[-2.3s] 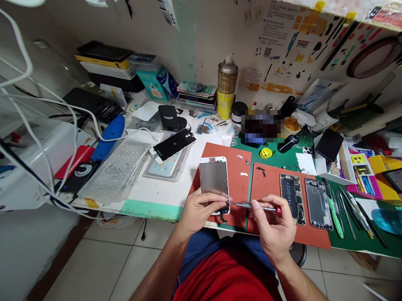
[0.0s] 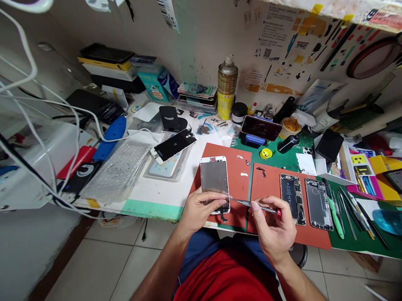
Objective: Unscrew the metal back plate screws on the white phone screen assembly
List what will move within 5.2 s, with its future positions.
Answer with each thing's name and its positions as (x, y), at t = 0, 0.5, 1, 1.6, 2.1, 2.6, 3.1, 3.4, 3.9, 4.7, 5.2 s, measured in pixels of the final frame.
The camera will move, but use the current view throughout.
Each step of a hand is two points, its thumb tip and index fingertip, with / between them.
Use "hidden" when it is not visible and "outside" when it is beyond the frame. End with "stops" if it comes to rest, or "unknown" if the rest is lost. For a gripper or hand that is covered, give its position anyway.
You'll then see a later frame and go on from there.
white phone screen assembly with metal back plate: (215, 185) (213, 184) (214, 190) (217, 208) (217, 212) stops
silver precision screwdriver with red cap: (258, 206) (264, 201) (264, 196) (264, 207) stops
left hand: (226, 200)/(226, 198) (223, 197)/(223, 195) (221, 195)/(219, 192) (224, 204)/(221, 200) (224, 210)/(219, 206) (224, 209)/(219, 205) (225, 209)/(221, 205) (225, 208)/(221, 204) (225, 208)/(223, 205) (227, 211)/(225, 209) (225, 210)/(224, 209)
right hand: (253, 206)/(261, 202) (261, 200)/(270, 198) (264, 194)/(272, 192) (265, 204)/(273, 200) (262, 206)/(271, 203) (261, 207)/(270, 204) (262, 206)/(271, 202) (262, 206)/(271, 203) (261, 203)/(268, 202) (267, 200)/(270, 200) (265, 203)/(269, 201)

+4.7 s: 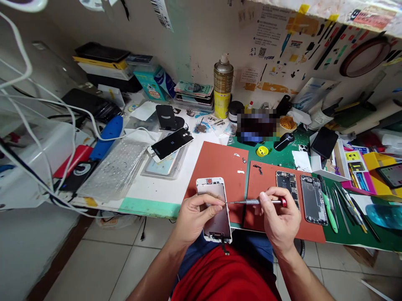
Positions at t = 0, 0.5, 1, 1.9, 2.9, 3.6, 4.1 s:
white phone screen assembly with metal back plate: (214, 210) (212, 210) (215, 209) (216, 210) (215, 209) (214, 208) (218, 233)
silver precision screwdriver with red cap: (258, 202) (256, 203) (263, 206) (262, 213) (256, 208) (262, 204) (265, 208)
left hand: (222, 207)/(221, 205) (221, 206)/(220, 205) (225, 206)/(224, 206) (229, 208)/(229, 208) (227, 207)/(227, 205) (220, 203)/(214, 185) (221, 199)/(212, 205)
right hand: (262, 196)/(265, 195) (259, 198)/(263, 196) (263, 199)/(270, 198) (259, 208)/(267, 208) (256, 204)/(263, 201) (266, 201)/(272, 198) (267, 204)/(275, 203)

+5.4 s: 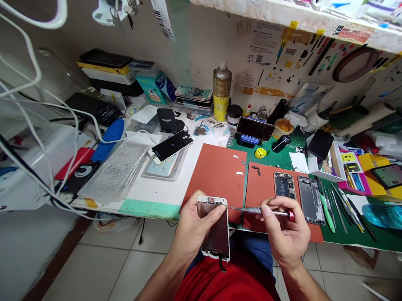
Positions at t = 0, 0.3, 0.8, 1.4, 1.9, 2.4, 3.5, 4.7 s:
white phone screen assembly with metal back plate: (214, 228) (215, 228) (215, 228) (211, 204) (209, 197) (210, 196) (208, 195) (214, 202)
silver precision screwdriver with red cap: (263, 212) (263, 211) (262, 211) (274, 206) (268, 216) (264, 218) (258, 215) (270, 207)
left hand: (224, 205)/(205, 210) (224, 205)/(204, 210) (224, 204)/(205, 210) (211, 195)/(208, 185) (223, 208)/(205, 181) (230, 218)/(203, 181) (229, 217)/(203, 181) (222, 202)/(213, 184)
right hand: (264, 206)/(269, 206) (266, 207)/(269, 202) (261, 207)/(267, 203) (273, 202)/(280, 201) (268, 210)/(275, 208) (264, 212)/(270, 211) (259, 216)/(266, 214) (272, 203)/(280, 201)

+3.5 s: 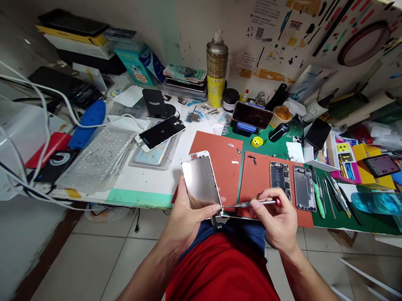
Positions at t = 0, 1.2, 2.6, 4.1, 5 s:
white phone screen assembly with metal back plate: (202, 184) (207, 191) (210, 203) (214, 193) (206, 188)
silver precision screwdriver with red cap: (252, 204) (266, 195) (257, 195) (263, 190) (272, 205)
left hand: (223, 206)/(197, 170) (216, 191)/(206, 173) (222, 194)/(213, 186) (168, 174)/(206, 178) (229, 209)/(197, 169)
right hand: (254, 204)/(260, 202) (268, 192)/(275, 190) (256, 193)/(264, 193) (241, 194)/(242, 188) (270, 199)/(273, 186)

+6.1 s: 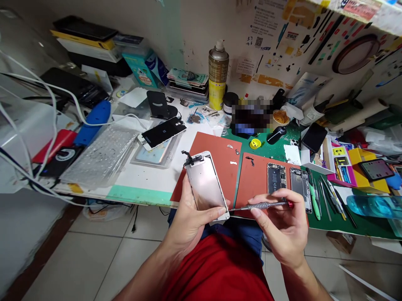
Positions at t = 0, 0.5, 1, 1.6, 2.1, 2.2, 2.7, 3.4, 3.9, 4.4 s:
white phone screen assembly with metal back plate: (207, 186) (207, 187) (211, 190) (212, 191) (212, 190) (212, 190) (212, 191) (216, 190) (214, 203) (214, 204)
silver precision screwdriver with red cap: (263, 206) (262, 205) (264, 200) (263, 200) (263, 202) (263, 205) (262, 202) (274, 196) (261, 196) (261, 197)
left hand: (229, 208)/(198, 166) (229, 206)/(198, 168) (227, 198)/(203, 165) (227, 197)/(211, 172) (226, 196)/(210, 171) (226, 196)/(209, 171) (224, 196)/(211, 173) (224, 195)/(215, 177) (225, 196)/(217, 194) (225, 197)/(218, 195)
right hand: (256, 210)/(274, 197) (254, 207)/(273, 196) (256, 200)/(275, 189) (256, 200)/(276, 189) (255, 206)/(276, 195) (254, 210)/(275, 201) (253, 207)/(272, 197) (266, 196)/(285, 191) (258, 197)/(276, 193) (257, 198)/(275, 192)

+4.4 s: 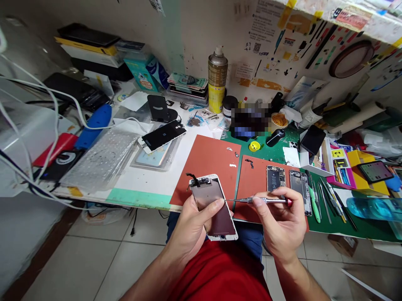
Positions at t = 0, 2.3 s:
white phone screen assembly with metal back plate: (214, 207) (199, 166)
silver precision screwdriver with red cap: (260, 200) (256, 187)
left hand: (224, 200)/(218, 198) (205, 158)/(194, 154)
right hand: (256, 201)/(273, 195) (308, 139)/(323, 142)

